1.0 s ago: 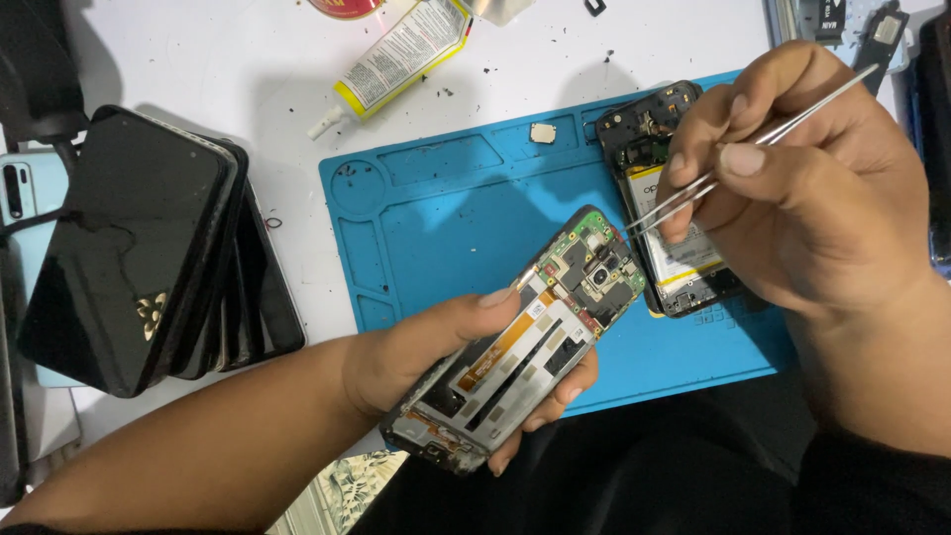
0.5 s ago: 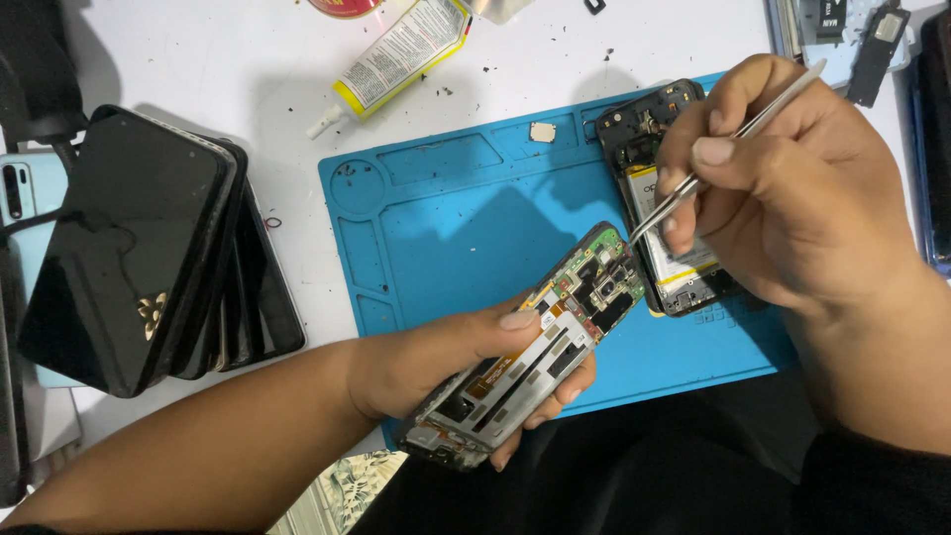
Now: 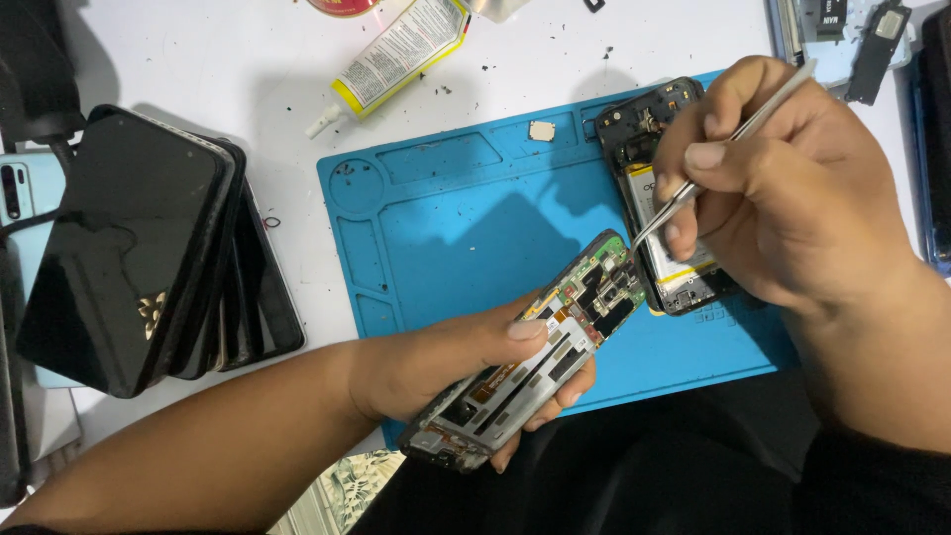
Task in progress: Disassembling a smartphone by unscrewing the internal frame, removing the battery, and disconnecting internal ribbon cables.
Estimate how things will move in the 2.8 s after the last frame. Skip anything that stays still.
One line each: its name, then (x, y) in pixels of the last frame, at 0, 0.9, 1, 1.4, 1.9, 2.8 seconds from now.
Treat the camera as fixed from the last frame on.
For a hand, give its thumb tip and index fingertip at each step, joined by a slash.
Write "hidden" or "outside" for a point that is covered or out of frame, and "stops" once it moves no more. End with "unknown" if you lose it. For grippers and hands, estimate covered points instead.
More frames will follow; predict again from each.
opened smartphone with green circuit board and orange ribbon cable: (525, 352) (516, 335) (516, 335) (516, 337) (523, 349) (510, 326)
metal tweezers: (721, 155) (731, 148) (731, 148) (731, 148) (712, 152) (704, 216)
left hand: (542, 330)/(610, 323) (524, 297)/(579, 359) (523, 298)/(579, 359) (525, 298)/(577, 365) (542, 328)/(611, 307) (513, 270)/(584, 329)
right hand: (693, 160)/(725, 143) (713, 154)/(731, 130) (714, 152)/(732, 128) (712, 157)/(733, 128) (689, 158)/(714, 136) (639, 211)/(602, 190)

